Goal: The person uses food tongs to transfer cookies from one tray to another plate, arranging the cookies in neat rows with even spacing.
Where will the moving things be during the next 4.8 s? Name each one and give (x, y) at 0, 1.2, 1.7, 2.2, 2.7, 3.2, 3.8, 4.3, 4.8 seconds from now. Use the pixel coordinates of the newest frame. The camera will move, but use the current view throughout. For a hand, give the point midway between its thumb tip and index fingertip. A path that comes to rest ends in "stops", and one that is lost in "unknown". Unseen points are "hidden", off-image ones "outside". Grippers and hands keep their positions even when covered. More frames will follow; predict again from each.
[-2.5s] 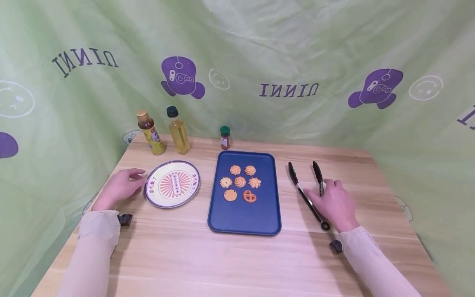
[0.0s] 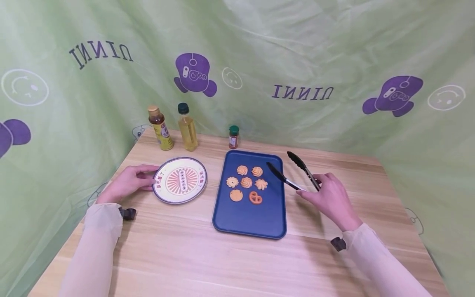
black and steel food tongs: (301, 181) (265, 173) (263, 173) (262, 173) (258, 171) (236, 167) (200, 174) stops
round swirl cookie: (242, 170) (242, 170) (242, 170) (242, 168) (238, 165) (216, 160) (179, 166) stops
right hand: (307, 185) (276, 181) (273, 182) (271, 182) (267, 178) (242, 174) (206, 179) (202, 182) (204, 184)

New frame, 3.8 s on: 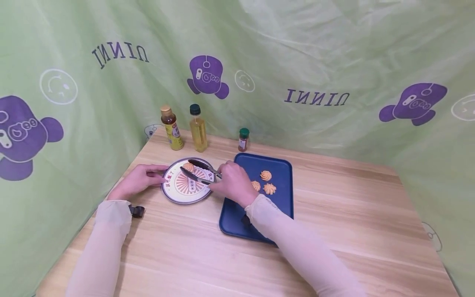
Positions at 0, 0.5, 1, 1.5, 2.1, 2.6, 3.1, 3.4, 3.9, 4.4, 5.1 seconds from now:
black and steel food tongs: (209, 175) (206, 176) (207, 177) (222, 176) (263, 178) (288, 185) (288, 188) (288, 188) (288, 188) (286, 187) (264, 179)
round swirl cookie: (266, 176) (266, 176) (266, 176) (266, 176) (266, 176) (266, 176) (266, 176) (266, 176) (265, 175) (264, 173) (242, 167)
right hand: (214, 181) (210, 183) (212, 185) (227, 184) (269, 186) (292, 194) (293, 197) (293, 197) (292, 196) (291, 195) (268, 187)

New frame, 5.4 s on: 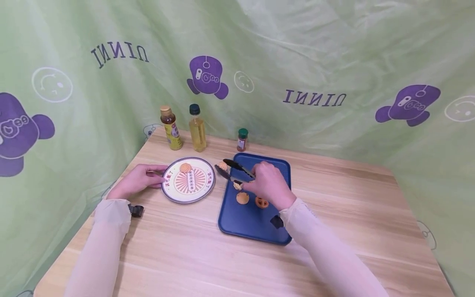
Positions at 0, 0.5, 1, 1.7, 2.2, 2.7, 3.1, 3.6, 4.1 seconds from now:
black and steel food tongs: (244, 177) (224, 176) (218, 178) (217, 179) (229, 179) (253, 188) (261, 194) stops
round swirl cookie: (223, 166) (203, 168) (197, 168) stops
right hand: (248, 186) (228, 187) (222, 186) (221, 189) (234, 187) (260, 196) (269, 201) stops

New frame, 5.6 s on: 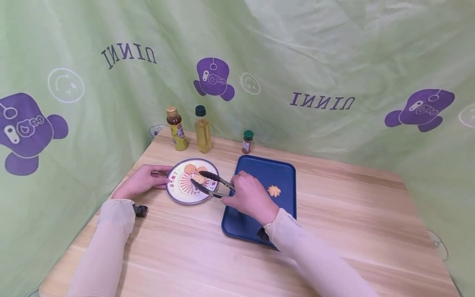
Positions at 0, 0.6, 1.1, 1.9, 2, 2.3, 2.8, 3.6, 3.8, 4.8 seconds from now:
black and steel food tongs: (221, 188) (205, 185) (202, 185) (209, 186) (212, 188) (226, 190) (253, 195) (282, 205) stops
pale scalloped cookie with center hole: (198, 178) (183, 175) stops
right hand: (227, 196) (207, 191) (206, 192) (214, 194) (218, 195) (233, 197) (260, 203) (290, 212) stops

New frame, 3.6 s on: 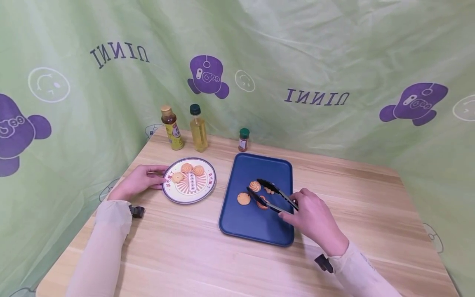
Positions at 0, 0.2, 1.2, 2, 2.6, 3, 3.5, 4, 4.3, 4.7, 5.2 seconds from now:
black and steel food tongs: (279, 202) (279, 202) (278, 200) (245, 191) (218, 190) (213, 190) (212, 190) (221, 192) (229, 192) (251, 200) (286, 203)
round rosette cookie: (255, 186) (255, 186) (253, 184) (221, 179) (194, 180) (189, 181) stops
right hand: (287, 209) (287, 209) (285, 207) (252, 201) (223, 198) (218, 199) (217, 199) (226, 200) (235, 202) (259, 209) (293, 213)

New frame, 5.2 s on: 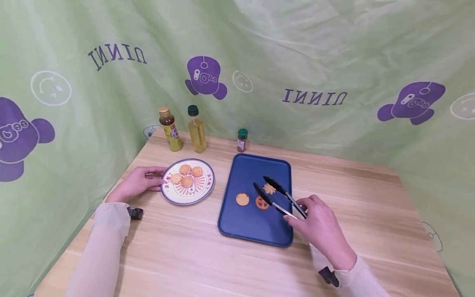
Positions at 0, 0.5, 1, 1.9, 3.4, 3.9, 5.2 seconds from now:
black and steel food tongs: (284, 203) (296, 208) (295, 209) (295, 209) (235, 193) (226, 193) (248, 202)
star-shaped cookie: (269, 189) (269, 189) (269, 189) (270, 188) (211, 179) (201, 181) (200, 183)
right hand: (291, 213) (303, 218) (306, 219) (307, 219) (245, 204) (233, 201) (256, 212)

